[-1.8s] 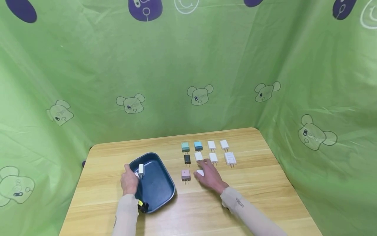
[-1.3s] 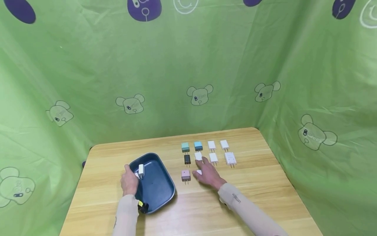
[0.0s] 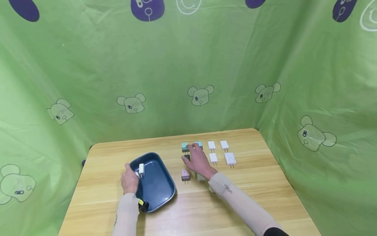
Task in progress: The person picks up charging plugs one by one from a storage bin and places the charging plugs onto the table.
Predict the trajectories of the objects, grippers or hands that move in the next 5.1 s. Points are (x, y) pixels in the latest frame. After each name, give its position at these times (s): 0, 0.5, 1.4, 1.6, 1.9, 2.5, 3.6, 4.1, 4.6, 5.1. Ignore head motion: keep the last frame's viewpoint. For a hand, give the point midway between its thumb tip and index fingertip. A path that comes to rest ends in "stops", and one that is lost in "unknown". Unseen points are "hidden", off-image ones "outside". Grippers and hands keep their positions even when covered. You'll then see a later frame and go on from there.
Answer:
white charging plug: (141, 168) (141, 168) (141, 168) (141, 168) (141, 168) (142, 167) hidden hidden hidden (147, 177)
right hand: (194, 150) (182, 150) (158, 164) (154, 170) (150, 176) (150, 177) (153, 172) (155, 172) (156, 174) (158, 177)

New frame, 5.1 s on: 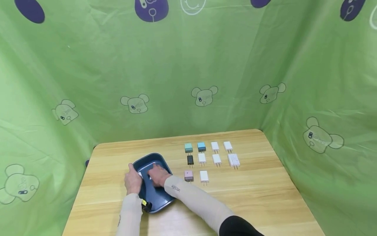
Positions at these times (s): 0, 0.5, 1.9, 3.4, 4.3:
white charging plug: (150, 178) (151, 179) (155, 174) (160, 173) (175, 166)
right hand: (161, 178) (161, 179) (165, 175) (169, 174) (183, 166)

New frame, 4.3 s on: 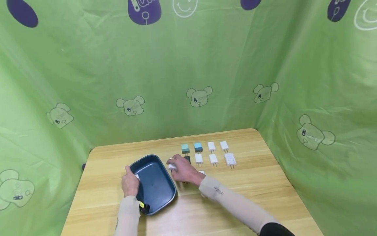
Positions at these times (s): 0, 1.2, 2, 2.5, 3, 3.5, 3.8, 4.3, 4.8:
white charging plug: (172, 167) (199, 163) (211, 168) (212, 174) (214, 176) (214, 177) (214, 177) (215, 176) (215, 173)
right hand: (179, 167) (205, 162) (219, 168) (221, 174) (222, 176) (223, 178) (224, 179) (222, 177) (221, 172)

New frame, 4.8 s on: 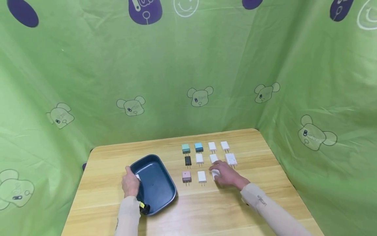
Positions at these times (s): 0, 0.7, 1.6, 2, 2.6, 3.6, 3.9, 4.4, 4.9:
right hand: (222, 172) (213, 157) (184, 154) (173, 158) (159, 166) (149, 174) (146, 176) (147, 178) (148, 179)

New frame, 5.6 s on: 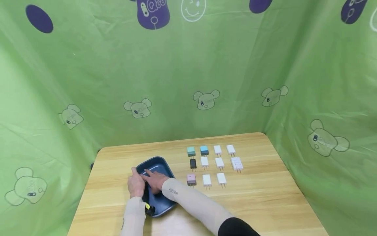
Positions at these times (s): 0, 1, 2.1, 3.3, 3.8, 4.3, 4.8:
white charging plug with dark end: hidden (147, 185) (149, 189) (153, 186) (157, 185) stops
right hand: (155, 181) (155, 183) (161, 187) (166, 188) (169, 186) (172, 185) (171, 184)

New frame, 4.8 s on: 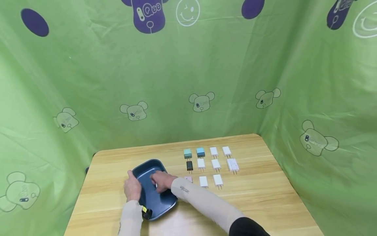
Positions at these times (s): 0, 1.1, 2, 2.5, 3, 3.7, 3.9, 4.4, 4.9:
white charging plug with dark end: (156, 186) (157, 184) (157, 179) (158, 177) (160, 175) (167, 170) (170, 169) (177, 167) (184, 164)
right hand: (168, 186) (166, 188) (164, 181) (164, 179) (166, 177) (172, 171) (175, 171) (182, 168) (190, 165)

